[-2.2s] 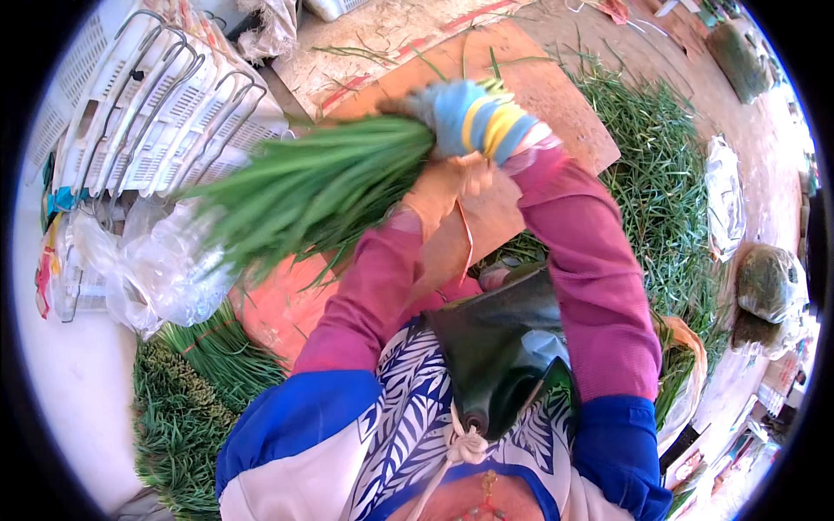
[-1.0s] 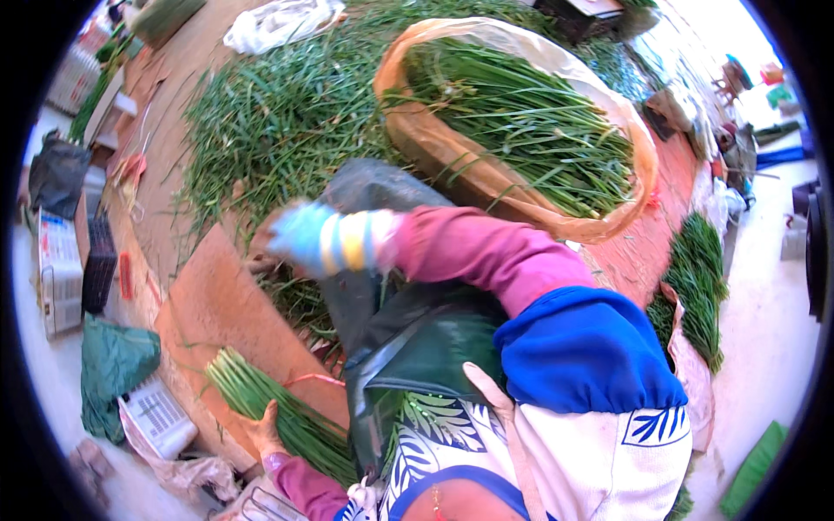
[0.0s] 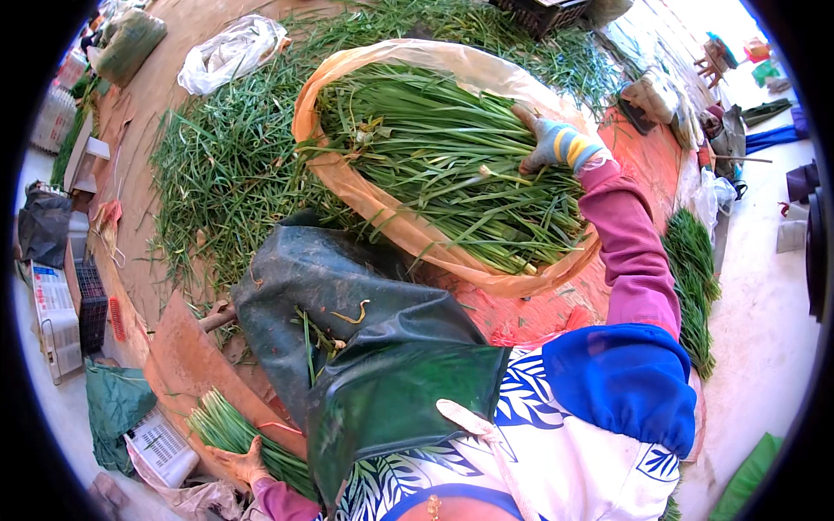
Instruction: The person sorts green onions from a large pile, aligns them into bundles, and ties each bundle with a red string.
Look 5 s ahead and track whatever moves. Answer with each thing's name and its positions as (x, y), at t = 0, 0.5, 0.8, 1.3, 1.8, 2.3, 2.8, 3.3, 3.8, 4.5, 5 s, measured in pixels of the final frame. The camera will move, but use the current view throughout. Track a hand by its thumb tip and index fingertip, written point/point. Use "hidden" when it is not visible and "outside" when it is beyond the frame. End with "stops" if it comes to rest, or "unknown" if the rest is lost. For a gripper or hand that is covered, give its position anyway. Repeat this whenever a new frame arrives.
leafy bunch of green onions: (437, 104) (437, 98) (438, 99) (435, 107) (425, 112) (425, 114) (429, 98) (378, 131) (368, 175) (357, 181) (155, 207)
left hand: (255, 439)/(204, 445) (227, 428)/(185, 438) (209, 363)/(160, 365) (226, 376)/(186, 369) (227, 372)/(191, 359) (216, 364)/(187, 351) (255, 228)/(236, 203) (441, 151)/(481, 147) (405, 215)/(431, 216) (370, 245)/(389, 240) (241, 303)/(249, 264)
right hand: (528, 166)/(517, 110) (519, 110)/(510, 92) (520, 121)/(505, 88) (523, 130)/(514, 115) (504, 127)/(502, 119) (505, 124)/(511, 119) (505, 109)/(505, 103) (469, 179)/(458, 128) (422, 282)/(421, 205) (386, 230)/(408, 193) (388, 196)/(382, 176)

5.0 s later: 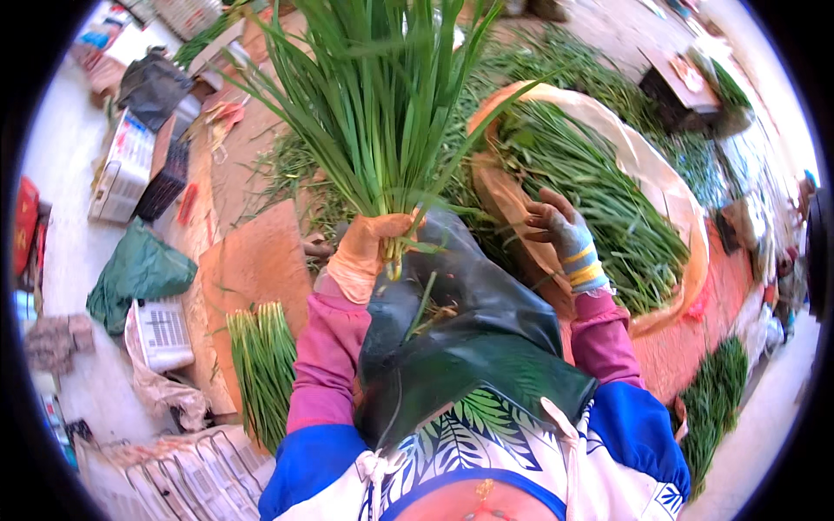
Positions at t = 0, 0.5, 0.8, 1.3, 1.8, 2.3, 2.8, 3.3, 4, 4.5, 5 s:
leafy bunch of green onions: (378, 104) (281, 166) (273, 165) (187, 208) (179, 220) (150, 242) (160, 241) (178, 253) (177, 274) (205, 273) (212, 247)
left hand: (405, 228)/(416, 203) (337, 256)/(325, 239) (310, 269)/(287, 248) (214, 256)/(211, 230) (205, 210)/(187, 208) (85, 219)/(85, 206) (66, 254)/(69, 233) (95, 246)/(99, 231) (91, 296)/(94, 278) (123, 299)/(127, 288) (189, 299)/(176, 290)
right hand: (550, 209)/(542, 194) (314, 177)/(295, 166) (273, 204)/(270, 188) (229, 255)/(209, 216) (231, 259)/(210, 213) (297, 235)/(292, 228) (289, 199)/(283, 202) (275, 245)/(278, 242) (299, 228)/(305, 213) (274, 199)/(264, 200) (315, 209)/(303, 206)

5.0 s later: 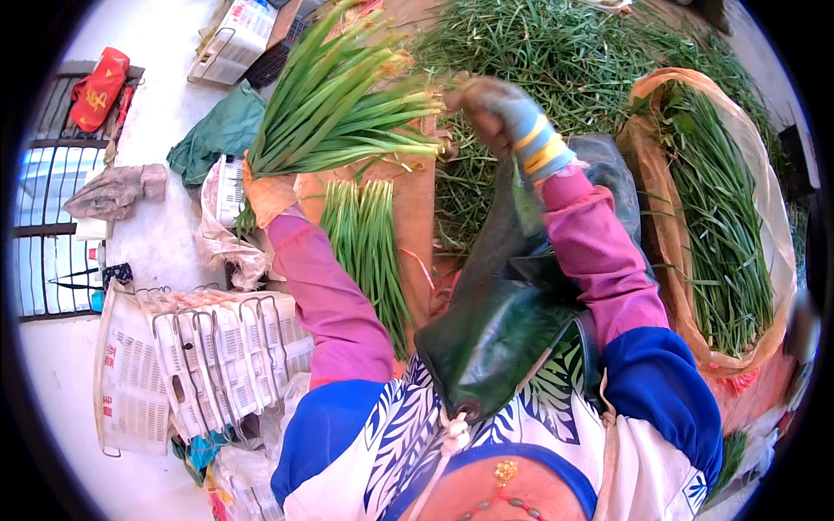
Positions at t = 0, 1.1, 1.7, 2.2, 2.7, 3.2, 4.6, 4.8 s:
leafy bunch of green onions: (326, 115) (338, 130) (342, 120) (345, 131) (366, 136) (360, 143) (344, 197) (345, 197)
left hand: (285, 161)/(273, 150) (313, 166)/(302, 151) (322, 160)/(298, 156) (283, 173)/(299, 153) (289, 188)/(302, 170) (294, 189)/(303, 176) (250, 220)/(250, 211) (251, 219)/(250, 209)
right hand: (475, 95)/(457, 90) (508, 89)/(490, 98) (432, 127)/(423, 123) (461, 99)/(461, 61) (519, 65)/(508, 58) (419, 98)/(420, 94) (430, 159)/(422, 152) (441, 152)/(434, 147)

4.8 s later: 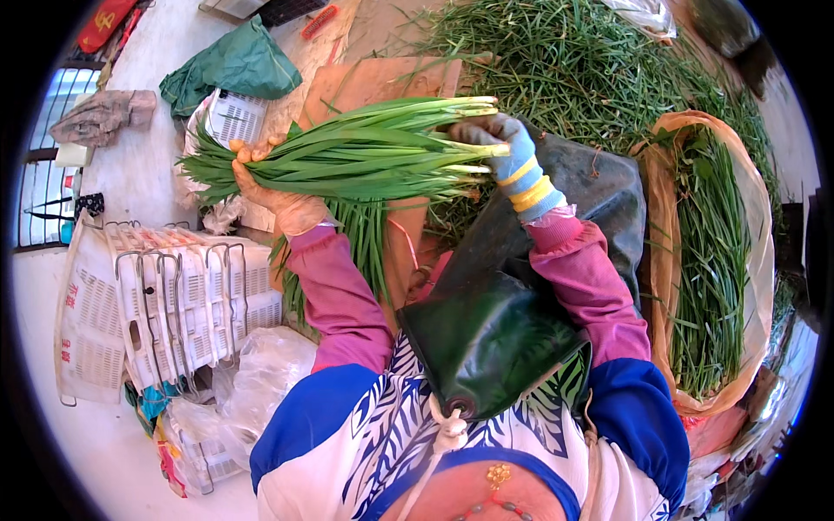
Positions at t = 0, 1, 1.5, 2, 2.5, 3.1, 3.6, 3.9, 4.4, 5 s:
leafy bunch of green onions: (345, 154) (328, 158) (315, 156) (297, 147) (314, 140) (307, 149) (309, 153) (316, 153) (333, 151) (337, 145)
left hand: (238, 161)/(239, 150) (260, 164)/(258, 144) (260, 156)/(257, 135) (211, 185)/(210, 173) (217, 187)/(213, 178) (223, 176)/(218, 161) (227, 167)/(223, 152) (231, 161)/(230, 149) (240, 154)/(244, 142) (238, 148)/(247, 136)
right hand: (463, 129)/(454, 122) (461, 140)/(456, 131) (476, 100)/(474, 95) (572, 68)/(570, 69) (445, 136)/(451, 112) (455, 96)/(451, 91) (463, 127)/(460, 109) (483, 101)/(478, 84) (524, 77)/(521, 72) (549, 57)/(538, 57)

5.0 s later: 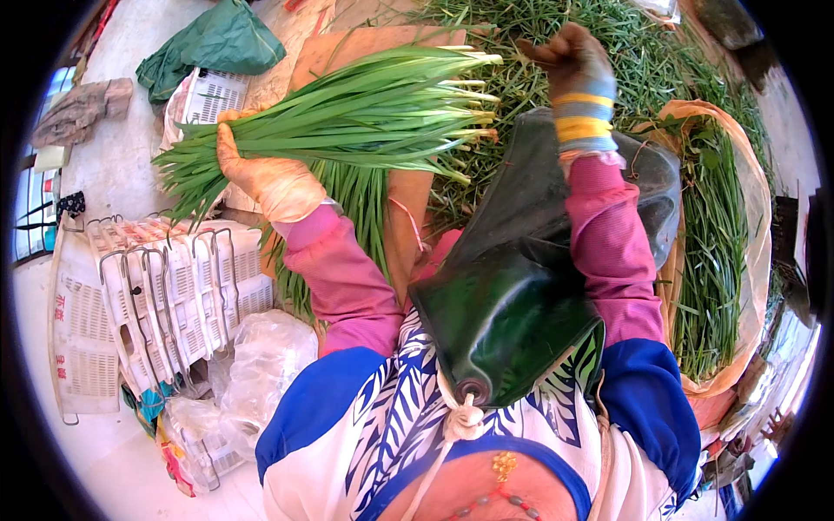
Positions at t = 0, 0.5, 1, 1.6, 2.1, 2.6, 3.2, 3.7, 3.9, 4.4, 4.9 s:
leafy bunch of green onions: (336, 120) (341, 111) (348, 104) (349, 108) (355, 100) (333, 83) (481, 115) (429, 119) (426, 125) (429, 117) (425, 117)
left hand: (224, 128)/(234, 114) (221, 126)/(232, 113) (237, 115)/(247, 102) (237, 132)/(247, 119) (240, 131)/(250, 117) (269, 30)/(279, 18) (419, 64)/(417, 9) (422, 182)/(431, 154) (427, 187)/(447, 167) (461, 199)/(481, 190) (473, 204)/(487, 192)
right hand: (573, 36)/(561, 35) (490, 108)/(494, 82) (460, 130)/(455, 98) (594, 61)/(588, 56) (489, 103)/(477, 85) (453, 109)/outside (496, 63)/(485, 55) (440, 88)/(438, 91) (447, 122)/(453, 113) (476, 114)/(484, 108) (458, 144)/(466, 143)

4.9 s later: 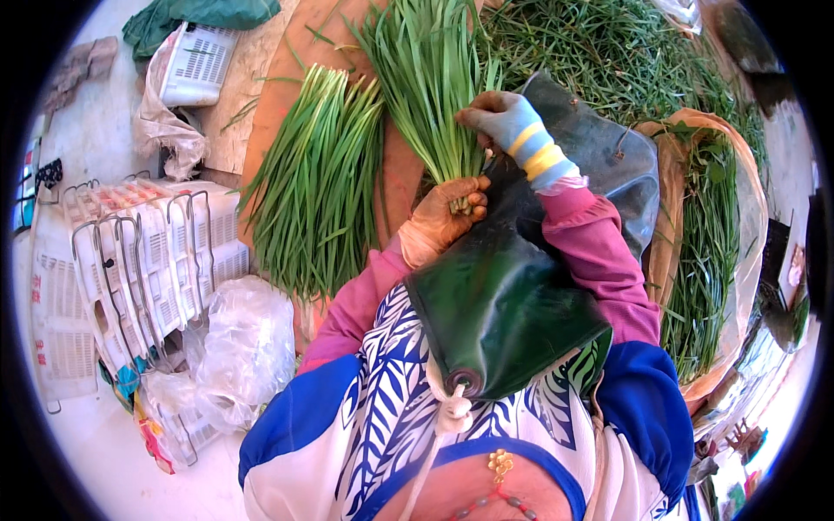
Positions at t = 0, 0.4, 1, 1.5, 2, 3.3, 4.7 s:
leafy bunch of green onions: (427, 85) (432, 81) (421, 80) (424, 79) (445, 79) (520, 99) (433, 39)
left hand: (471, 183)/(486, 171) (456, 170)/(473, 167) (473, 174)/(478, 173) (471, 190)/(476, 187) (478, 205)/(484, 196) (503, 195)/(503, 195) (446, 160)/(451, 138)
right hand: (462, 117)/(469, 117) (503, 167)/(496, 162) (454, 113)/(452, 63) (448, 150)/(451, 90) (445, 188)/(434, 165) (555, 235)/(550, 223) (512, 104)/(506, 101)

